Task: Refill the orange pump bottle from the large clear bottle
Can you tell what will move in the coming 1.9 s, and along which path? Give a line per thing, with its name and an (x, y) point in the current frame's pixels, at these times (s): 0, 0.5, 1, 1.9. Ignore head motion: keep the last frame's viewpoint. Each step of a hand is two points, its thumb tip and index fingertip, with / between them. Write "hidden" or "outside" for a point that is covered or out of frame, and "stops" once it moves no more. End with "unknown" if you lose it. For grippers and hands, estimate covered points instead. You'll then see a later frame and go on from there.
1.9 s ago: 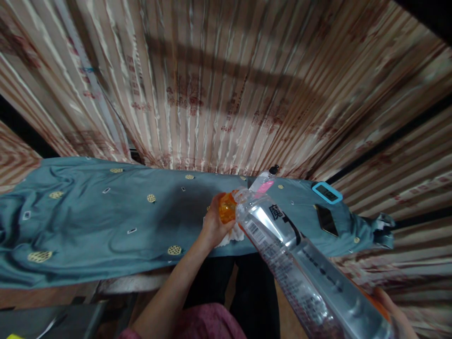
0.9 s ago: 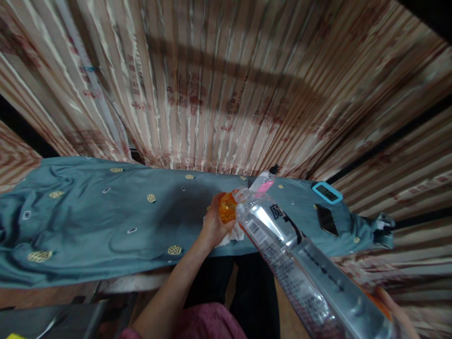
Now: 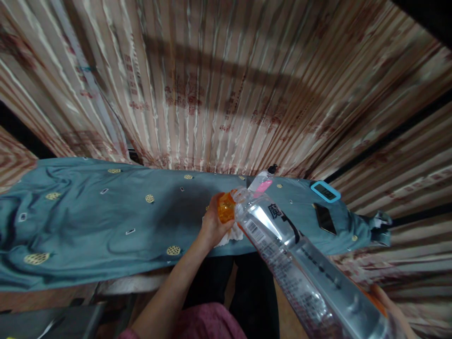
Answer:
right hand: (327, 318)/(348, 277) (327, 323)/(338, 284) (324, 321)/(337, 286) (319, 329)/(336, 290)

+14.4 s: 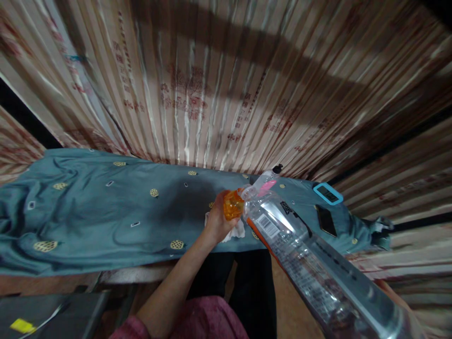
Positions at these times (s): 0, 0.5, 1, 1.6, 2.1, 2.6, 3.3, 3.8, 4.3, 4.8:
large clear bottle: (322, 277) (323, 277) (322, 277) (322, 277) (323, 277) (324, 277) (327, 276) (330, 275) stops
right hand: (361, 284)/(367, 246) (352, 293)/(345, 251) (354, 287)/(346, 247) (355, 292)/(341, 251) (358, 280)/(343, 235) (361, 289)/(344, 253) (358, 282)/(356, 237) (361, 275)/(348, 238) (342, 274)/(356, 235) (338, 273)/(357, 235)

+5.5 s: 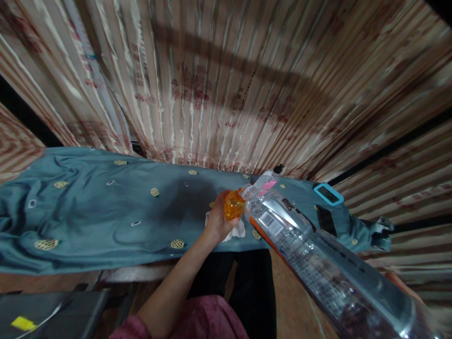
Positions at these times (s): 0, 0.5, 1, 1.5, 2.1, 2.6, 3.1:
right hand: (326, 307)/(355, 258) (338, 314)/(367, 261) (346, 332)/(360, 268) (341, 324)/(360, 265) (341, 284)/(355, 242) (344, 293)/(344, 251) (353, 302)/(362, 262)

